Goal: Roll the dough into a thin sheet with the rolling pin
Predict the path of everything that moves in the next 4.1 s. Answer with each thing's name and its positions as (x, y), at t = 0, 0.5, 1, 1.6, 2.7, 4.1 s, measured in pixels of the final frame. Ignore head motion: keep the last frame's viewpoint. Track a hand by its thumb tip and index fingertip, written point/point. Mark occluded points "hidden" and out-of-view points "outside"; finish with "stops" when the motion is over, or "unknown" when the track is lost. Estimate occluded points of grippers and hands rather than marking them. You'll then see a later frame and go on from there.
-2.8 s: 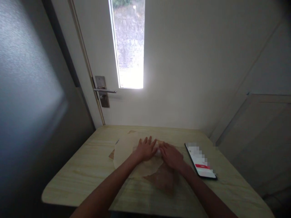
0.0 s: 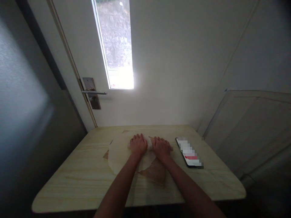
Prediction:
wooden rolling pin: (151, 146) (151, 142) (151, 141) (151, 144) (134, 153) (133, 139)
left hand: (144, 139)/(142, 135) (144, 131)/(142, 132) (143, 130)/(142, 132) (145, 138)/(143, 139) (129, 158)/(127, 148) (127, 130)/(125, 132)
right hand: (155, 140)/(155, 140) (155, 133)/(155, 135) (155, 132)/(155, 134) (154, 139)/(154, 140) (137, 154)/(136, 145) (135, 131)/(138, 130)

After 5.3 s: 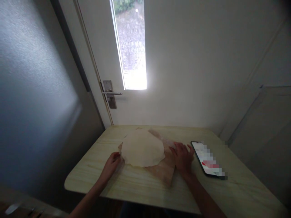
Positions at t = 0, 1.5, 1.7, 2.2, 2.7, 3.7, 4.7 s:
wooden rolling pin: (175, 145) (174, 136) (175, 136) (174, 137) (171, 139) (163, 147) (162, 139)
sheet of dough: (142, 148) (132, 123) (145, 119) (155, 148) (155, 150) (153, 147) (153, 147)
left hand: (120, 157)/(120, 154) (132, 110)/(131, 114) (150, 130)/(151, 133) (162, 162)/(160, 150) (151, 147)/(149, 139) (162, 144)/(158, 139) (157, 125)/(154, 130)
right hand: (171, 147)/(173, 144) (177, 145)/(179, 142) (178, 145)/(181, 142) (177, 146)/(179, 143) (174, 147)/(176, 144) (164, 145)/(164, 139) (165, 131)/(166, 131)

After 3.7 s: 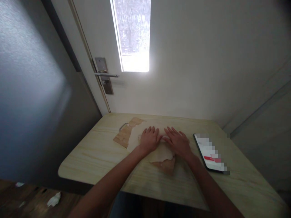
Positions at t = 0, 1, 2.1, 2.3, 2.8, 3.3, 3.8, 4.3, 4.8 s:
wooden rolling pin: (163, 139) (162, 130) (163, 144) (162, 140) (159, 132) (157, 127) (157, 127) (156, 130) (156, 135)
left hand: (162, 136)/(158, 130) (157, 115)/(154, 120) (157, 150)/(153, 139) (158, 146)/(154, 135) (156, 126)/(151, 124) (153, 114)/(149, 120) (150, 114)/(147, 118) (149, 123)/(146, 125) (148, 133)/(144, 128)
right hand: (164, 137)/(164, 130) (166, 121)/(166, 122) (163, 150)/(163, 138) (161, 145)/(162, 134) (158, 125)/(160, 121) (157, 116)/(159, 120) (157, 117)/(160, 120) (159, 125)/(160, 126) (158, 134)/(159, 129)

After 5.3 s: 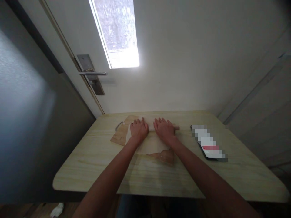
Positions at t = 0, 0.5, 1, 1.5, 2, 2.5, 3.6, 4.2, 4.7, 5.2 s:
wooden rolling pin: (154, 128) (154, 124) (154, 121) (154, 124) (154, 128) (153, 130) (153, 122) (154, 124) (153, 129) (153, 130)
left hand: (146, 123)/(143, 119) (146, 116)/(143, 116) (145, 112)/(143, 114) (144, 116)/(142, 117) (145, 124)/(143, 125) (145, 128)/(142, 128) (144, 113)/(142, 115) (144, 116)/(142, 118) (145, 126)/(142, 123) (145, 127)/(141, 125)
right hand: (155, 123)/(155, 121) (155, 115)/(156, 118) (155, 112)/(156, 114) (154, 116)/(156, 118) (155, 124)/(156, 125) (153, 128)/(154, 124) (152, 113)/(154, 116) (152, 116)/(154, 117) (152, 127)/(152, 125) (152, 128)/(152, 125)

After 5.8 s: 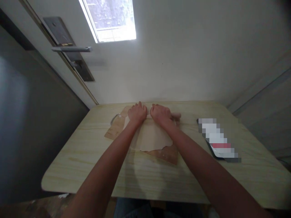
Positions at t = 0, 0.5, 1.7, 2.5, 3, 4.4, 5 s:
wooden rolling pin: (153, 116) (153, 113) (153, 123) (154, 120) (153, 113) (152, 121) (153, 123)
left hand: (144, 106)/(140, 105) (144, 101)/(142, 104) (145, 122)/(139, 118) (147, 112)/(145, 114) (146, 104)/(144, 108) (147, 119)/(143, 117) (142, 121)/(137, 113)
right hand: (153, 108)/(154, 109) (152, 104)/(153, 106) (149, 124)/(151, 119) (151, 113)/(152, 115) (152, 104)/(153, 107) (151, 120)/(152, 118) (160, 119)/(158, 114)

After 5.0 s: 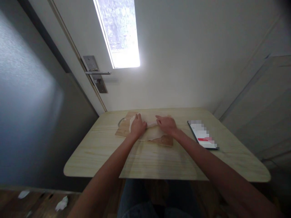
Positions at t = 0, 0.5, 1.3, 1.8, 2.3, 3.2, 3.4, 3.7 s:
wooden rolling pin: (153, 124) (152, 121) (152, 120) (152, 122) (152, 124) (153, 131) (157, 129) (159, 125)
left hand: (144, 122)/(140, 116) (145, 116)/(140, 112) (143, 112)/(141, 113) (144, 115)/(142, 116) (145, 119)/(144, 120) (148, 139)/(147, 130) (150, 134)/(149, 126) (150, 117)/(149, 115)
right hand: (157, 120)/(156, 117) (156, 115)/(156, 110) (153, 113)/(154, 111) (155, 115)/(155, 113) (155, 118)/(155, 117) (166, 127)/(167, 130) (171, 124)/(172, 128) (176, 120)/(177, 126)

